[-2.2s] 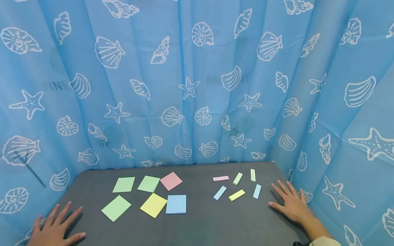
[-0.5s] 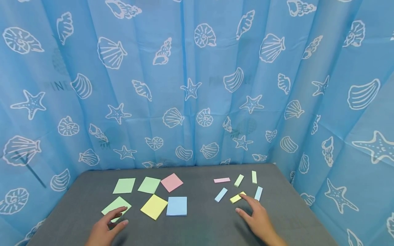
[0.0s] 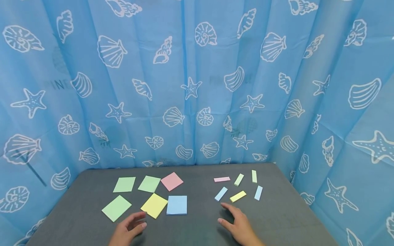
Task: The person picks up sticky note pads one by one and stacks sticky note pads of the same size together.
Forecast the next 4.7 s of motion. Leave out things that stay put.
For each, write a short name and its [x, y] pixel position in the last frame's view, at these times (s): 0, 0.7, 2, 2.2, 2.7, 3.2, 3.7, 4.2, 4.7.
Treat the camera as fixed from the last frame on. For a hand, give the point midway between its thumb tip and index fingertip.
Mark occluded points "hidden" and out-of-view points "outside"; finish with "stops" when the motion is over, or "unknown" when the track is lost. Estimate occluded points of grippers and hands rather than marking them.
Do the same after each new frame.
blue square sticky note pad: [177, 205] [177, 205] [183, 202] [185, 201] [188, 197] stops
left hand: [151, 218] [165, 216] [181, 214] [183, 212] [186, 200] stops
right hand: [223, 212] [206, 214] [191, 210] [194, 208] [198, 202] [199, 203] [198, 201] stops

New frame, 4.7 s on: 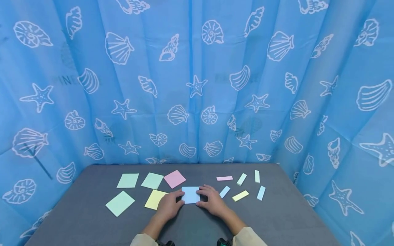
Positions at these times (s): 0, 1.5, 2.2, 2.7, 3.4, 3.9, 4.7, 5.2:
left hand: [189, 197] [176, 184] [176, 184] [175, 183] [175, 184] [172, 182] [172, 178] [175, 181]

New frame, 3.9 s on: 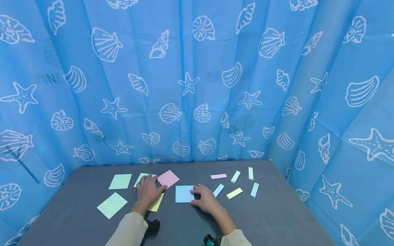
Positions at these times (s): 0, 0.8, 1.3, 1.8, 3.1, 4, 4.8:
pink square sticky note pad: [168, 179] [168, 179] [173, 183] [178, 190] [184, 194] stops
left hand: [165, 181] [165, 178] [169, 181] [173, 186] [184, 197] [182, 197] [180, 198]

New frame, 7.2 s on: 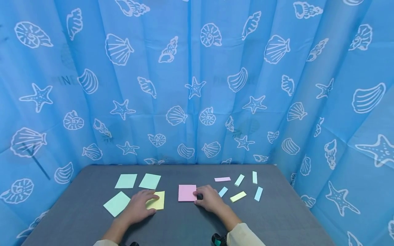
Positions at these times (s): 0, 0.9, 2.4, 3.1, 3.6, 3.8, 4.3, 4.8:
yellow square sticky note pad: [155, 200] [156, 199] [159, 197] stops
left hand: [161, 204] [162, 203] [169, 199] [170, 201] [168, 200] [168, 200] [165, 200] [160, 201]

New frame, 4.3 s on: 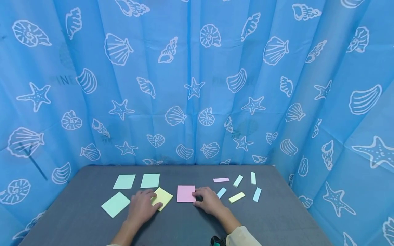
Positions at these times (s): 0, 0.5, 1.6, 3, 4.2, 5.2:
yellow square sticky note pad: [161, 198] [160, 198] [164, 192] [181, 192] [186, 192] [186, 192]
left hand: [163, 201] [159, 202] [158, 189] [183, 195] [184, 198] [183, 199]

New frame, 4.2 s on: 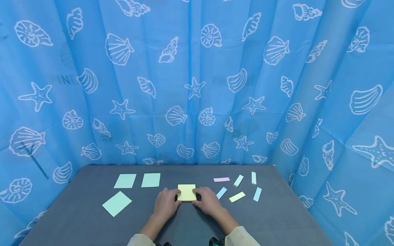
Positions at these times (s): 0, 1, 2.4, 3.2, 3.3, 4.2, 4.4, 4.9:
left hand: [185, 198] [184, 199] [164, 191] [160, 193] [159, 193] [159, 197] [159, 194] [158, 193]

